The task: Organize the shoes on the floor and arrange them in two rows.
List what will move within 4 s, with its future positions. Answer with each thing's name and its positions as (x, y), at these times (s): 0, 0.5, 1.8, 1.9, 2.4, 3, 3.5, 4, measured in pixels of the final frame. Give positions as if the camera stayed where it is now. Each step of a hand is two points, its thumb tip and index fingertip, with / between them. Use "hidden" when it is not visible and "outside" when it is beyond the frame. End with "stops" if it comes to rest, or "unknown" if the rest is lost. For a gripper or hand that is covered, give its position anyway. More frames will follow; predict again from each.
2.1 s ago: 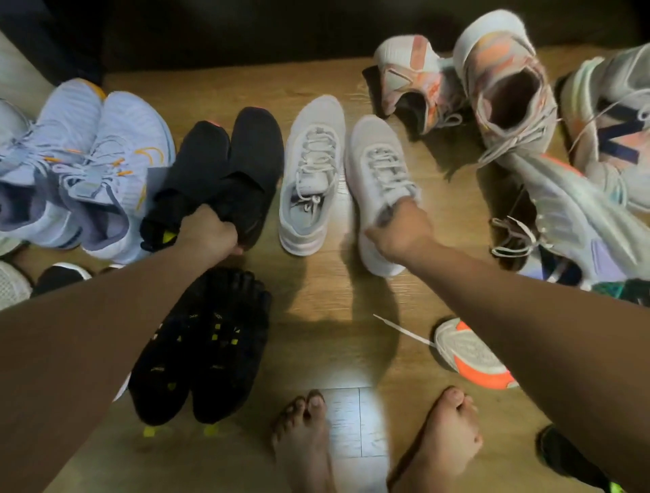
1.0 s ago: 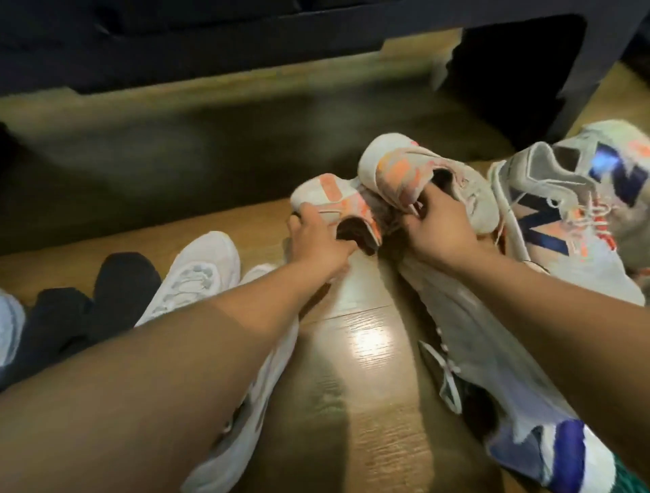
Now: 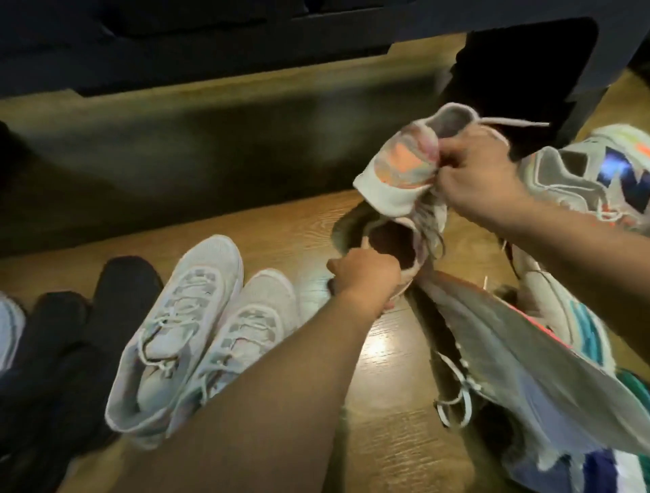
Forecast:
black slip-on shoe: (43, 366) (43, 366) (43, 366) (43, 366) (43, 366) (13, 379) (25, 344) (35, 317)
black slip-on shoe: (114, 330) (114, 330) (114, 330) (114, 330) (114, 330) (114, 330) (109, 336) (121, 313)
white lace-up sneaker: (178, 330) (178, 330) (178, 330) (178, 330) (89, 332) (65, 349) (127, 372) (153, 364)
white lace-up sneaker: (244, 341) (244, 391) (200, 318) stops
beige and orange sneaker: (396, 252) (405, 235) (366, 233) (361, 251) (279, 323) stops
beige and orange sneaker: (421, 163) (346, 184) (296, 252) (292, 266) (262, 300) (149, 400) stops
left hand: (390, 256)/(379, 263) (293, 387)/(309, 307) (341, 303)/(334, 272) (354, 318)/(345, 287) (176, 358)/(150, 368) (30, 465)/(9, 427) (21, 433)/(37, 347) (99, 365)/(94, 386)
right hand: (440, 164)/(418, 164) (346, 269)/(310, 211) (386, 299)/(377, 278) (354, 320)/(355, 298) (293, 345)/(315, 315) (149, 412)/(106, 356) (200, 416)/(224, 387) (209, 415)/(226, 389)

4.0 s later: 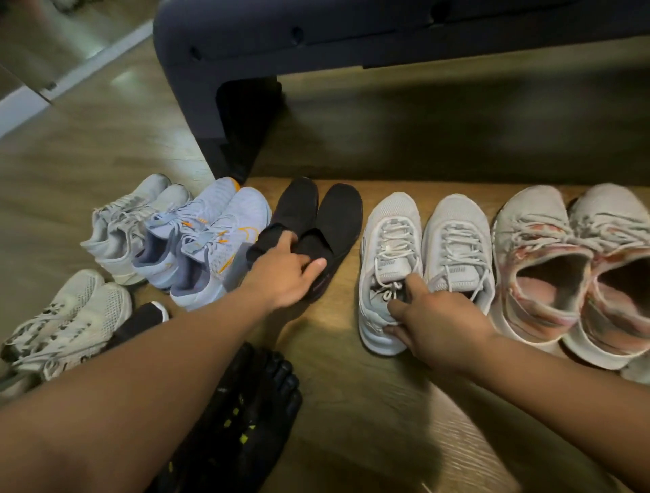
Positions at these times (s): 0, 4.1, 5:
white lace-up sneaker: (390, 266) (619, 329) (619, 329)
beige and orange sneaker: (609, 269) (609, 269) (601, 312)
left hand: (320, 262)/(307, 275) (401, 217)/(386, 218) outside/(618, 310)
right hand: (386, 325)/(397, 315) outside outside

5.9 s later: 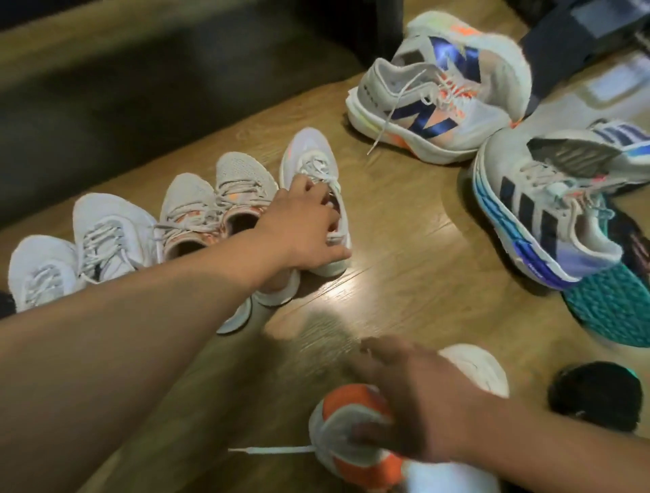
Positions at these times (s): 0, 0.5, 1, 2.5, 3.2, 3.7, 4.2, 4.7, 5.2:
white and lilac sneaker with orange sole: (406, 419) (435, 236) (402, 196) (376, 204) stops
three-striped running shoe with blue sole: (538, 208) (538, 208) (538, 208) (477, 229) (436, 291) (436, 311) (228, 449) outside outside
three-striped running shoe with blue sole: (594, 155) (594, 155) (594, 155) (632, 154) (444, 162) (447, 143) (421, 424) (165, 478) (174, 468)
black sneaker with neon green collar: (594, 401) (594, 401) (594, 401) (594, 401) (594, 401) (594, 401) (594, 401) (594, 401) (580, 439)
left hand: (354, 248)/(333, 228) (357, 241)/(335, 231) (359, 231)/(330, 233) (493, 294)/(519, 266) (451, 343)/(449, 338) (432, 421)/(439, 362) outside/(241, 468) outside outside
right hand: (355, 434)/(343, 357) (401, 192)/(424, 181) (391, 185)/(422, 187) (573, 163)/(574, 161) (525, 147)/(535, 149) (413, 165)/(442, 112) (382, 435)/(362, 421) outside outside

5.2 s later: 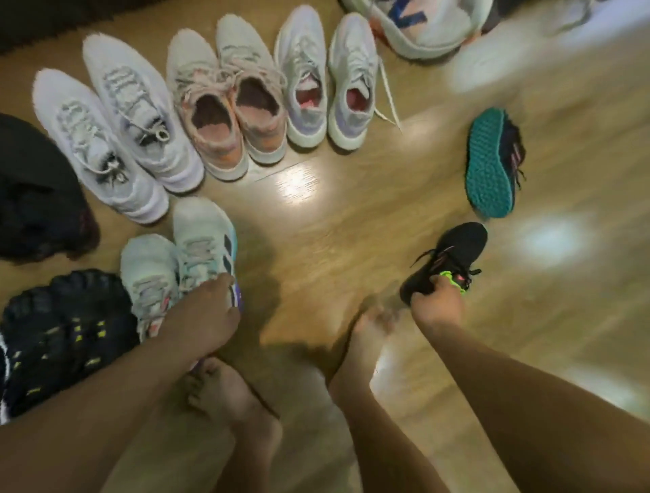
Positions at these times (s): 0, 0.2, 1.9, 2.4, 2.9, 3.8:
three-striped running shoe with blue sole: (206, 254) (217, 264) stops
black sneaker with neon green collar: (447, 264) (444, 267) (301, 252) (308, 267) (313, 268) (269, 267)
black sneaker with neon green collar: (494, 163) (494, 163) (477, 177) (448, 185) (415, 195) (318, 268)
left hand: (242, 297)/(233, 288) (280, 271)/(272, 248) (292, 313)/(286, 298) (306, 314)/(318, 297) (321, 300)/(309, 277) (259, 295)/(243, 261)
right hand: (416, 296)/(428, 283) (421, 302)/(434, 292) (440, 210)/(462, 203) (454, 227)/(464, 186) (431, 205)/(430, 192) (351, 270)/(345, 267)

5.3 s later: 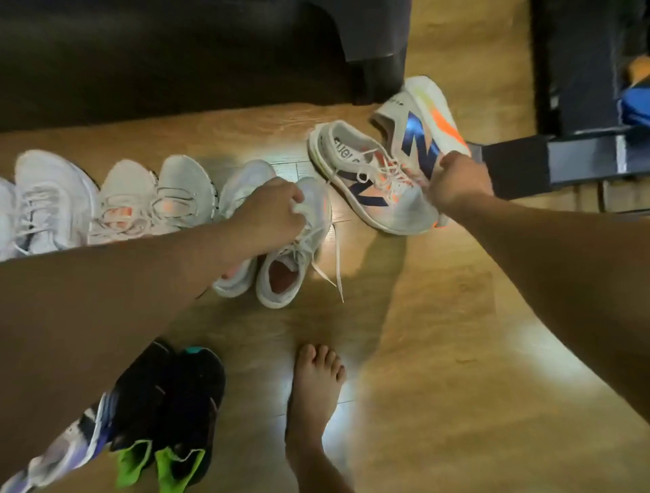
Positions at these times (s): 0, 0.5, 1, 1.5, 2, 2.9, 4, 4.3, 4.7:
black sneaker with neon green collar: (191, 417) (191, 417) (191, 417) (191, 417) (191, 417) (179, 422) (183, 436) (170, 461) outside
white New Balance sneaker: (371, 181) (394, 231) (416, 277) (306, 407) (256, 424) (251, 427) stops
white New Balance sneaker: (427, 137) (451, 146) (476, 155) (383, 402) (309, 479) (304, 435) (293, 388) (292, 408) outside

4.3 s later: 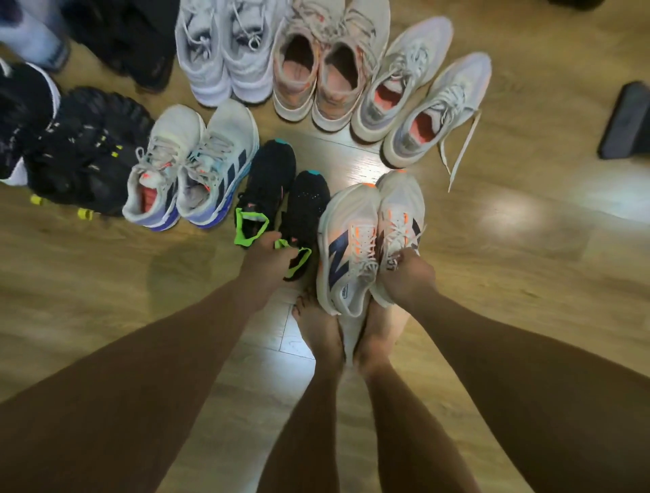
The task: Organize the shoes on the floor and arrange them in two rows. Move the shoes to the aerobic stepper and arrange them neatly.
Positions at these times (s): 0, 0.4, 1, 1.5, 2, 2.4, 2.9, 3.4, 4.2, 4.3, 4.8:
black sneaker with neon green collar: (303, 222) (298, 248) (292, 220) (303, 210) (303, 210) (303, 210) (303, 210) hidden hidden hidden hidden
white New Balance sneaker: (399, 234) (414, 241) (390, 256) (385, 255) (334, 260) hidden hidden hidden hidden hidden hidden
left hand: (300, 247)/(298, 237) (345, 166)/(331, 152) (257, 282)/(259, 277) (220, 266)/(234, 266) (146, 217)/(172, 213) outside outside outside outside outside outside
right hand: (383, 268)/(395, 255) (407, 227)/(422, 194) (368, 320)/(379, 295) (366, 314)/(373, 291) (329, 269)/(336, 263) outside/(3, 277) outside outside outside outside outside

